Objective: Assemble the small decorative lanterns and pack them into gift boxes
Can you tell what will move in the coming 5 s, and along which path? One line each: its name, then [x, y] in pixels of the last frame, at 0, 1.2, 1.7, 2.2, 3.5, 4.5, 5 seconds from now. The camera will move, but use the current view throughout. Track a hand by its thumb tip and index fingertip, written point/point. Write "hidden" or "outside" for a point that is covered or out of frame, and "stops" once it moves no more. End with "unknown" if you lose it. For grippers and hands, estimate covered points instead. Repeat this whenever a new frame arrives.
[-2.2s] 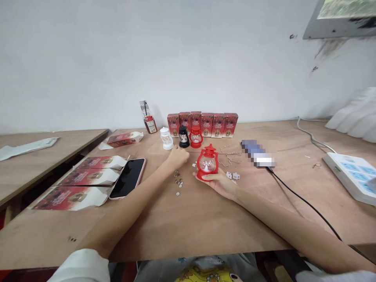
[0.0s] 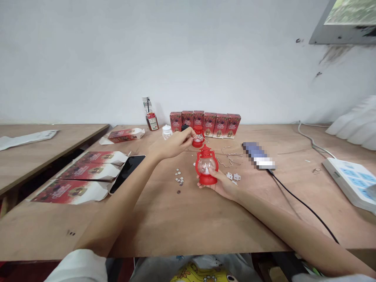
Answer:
thin wire lantern handle: [197, 152] [197, 154] [198, 155] [198, 155] [197, 158] [209, 169] [208, 168]
red printed gift box: [101, 157] [101, 157] [101, 157] [101, 157] [101, 157] [101, 157] [109, 151]
left hand: [192, 139]/[195, 141] [194, 148]/[196, 149] [196, 147]/[200, 150] [194, 147]/[199, 151] [193, 149]/[196, 152] [177, 160]/[178, 156] unknown
right hand: [207, 169]/[202, 172] [212, 170]/[201, 173] [213, 172]/[202, 177] [214, 173]/[201, 176] [210, 179]/[199, 175] [199, 179]/[202, 167] [202, 177]/[211, 159]

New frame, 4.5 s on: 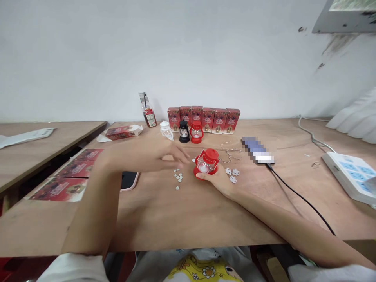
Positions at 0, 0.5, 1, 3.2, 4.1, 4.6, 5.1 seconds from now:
red printed gift box: [88, 154] [101, 148] [108, 145] [191, 158] [170, 156] [187, 160] [174, 155]
right hand: [197, 175]/[200, 163] [201, 173]/[209, 155] [212, 174]/[218, 155] unknown

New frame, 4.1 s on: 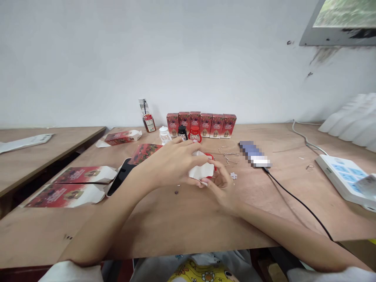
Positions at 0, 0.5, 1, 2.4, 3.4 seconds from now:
red printed gift box: [170, 160] [185, 163] [174, 159] stops
left hand: [204, 184]/[204, 164] [202, 177]/[203, 165] [200, 178]/[205, 170] [201, 181]/[206, 170] [201, 184]/[203, 168]
right hand: [204, 180]/[206, 162] [223, 177]/[216, 168] [213, 174]/[209, 171] [205, 177]/[213, 172] [205, 176]/[211, 176]

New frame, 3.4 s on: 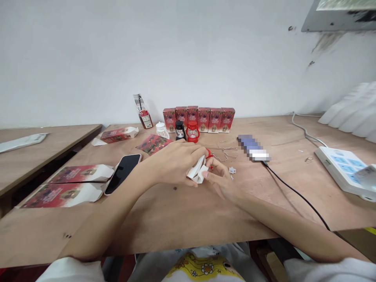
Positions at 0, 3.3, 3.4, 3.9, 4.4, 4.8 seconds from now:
red lantern: [209, 158] [187, 165] [200, 166] [190, 147] [197, 154] [197, 154]
thin wire lantern handle: hidden [185, 152] [193, 164] [194, 142] hidden hidden
red printed gift box: [170, 154] hidden hidden [194, 176] stops
left hand: [198, 180]/[200, 164] [175, 150]/[185, 131] [186, 154]/[195, 129] [188, 139]/[194, 126] [200, 143]/[209, 139] [200, 156]/[206, 146]

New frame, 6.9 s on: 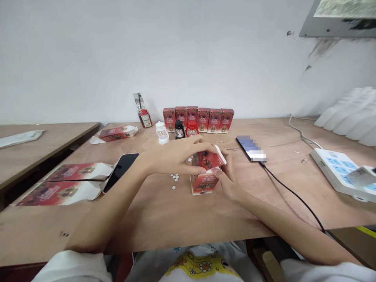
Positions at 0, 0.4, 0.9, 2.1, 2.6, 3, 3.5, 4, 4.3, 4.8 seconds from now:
red printed gift box: [205, 173] [203, 174] [203, 175] [219, 144] [241, 118] [237, 121] stops
red lantern: [192, 128] [192, 128] [192, 128] [192, 128] [192, 128] [192, 128] [192, 128] [191, 131] [194, 131] [205, 142]
left hand: [208, 171]/[216, 155] [210, 175]/[213, 163] [212, 173]/[216, 163] [230, 199]/[239, 175] [207, 202]/[213, 185] [208, 202]/[214, 185] [211, 212]/[217, 187] [210, 212]/[217, 188] [211, 212]/[217, 189] [206, 202]/[213, 189]
right hand: [213, 167]/[213, 154] [206, 174]/[213, 147] [205, 174]/[209, 151] [219, 153]/[219, 132] [234, 122]/[248, 115] [235, 127]/[243, 116] [194, 135]/[181, 123] [192, 129]/[185, 127] [197, 128]/[190, 129] [194, 151]/[197, 149]

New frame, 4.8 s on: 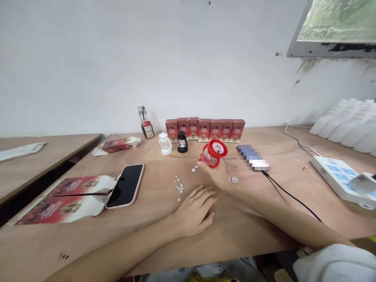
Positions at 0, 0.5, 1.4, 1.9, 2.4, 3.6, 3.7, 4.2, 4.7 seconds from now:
red lantern: [213, 154] [206, 170] [201, 175] [199, 177] [199, 178] [192, 189] [193, 188] [194, 184] [194, 184]
left hand: [214, 215]/[220, 201] [178, 188]/[180, 190] [184, 195]/[186, 194] [177, 186]/[186, 189] [180, 180]/[180, 175] [186, 199]/[191, 193] [184, 195]/[187, 188] [180, 189]/[179, 186] [178, 187]/[178, 187]
right hand: [199, 161]/[201, 159] [193, 182]/[196, 174] [191, 186]/[194, 175] [190, 188]/[193, 176] [190, 188]/[193, 175] [191, 194]/[192, 186] [190, 194]/[192, 185] stops

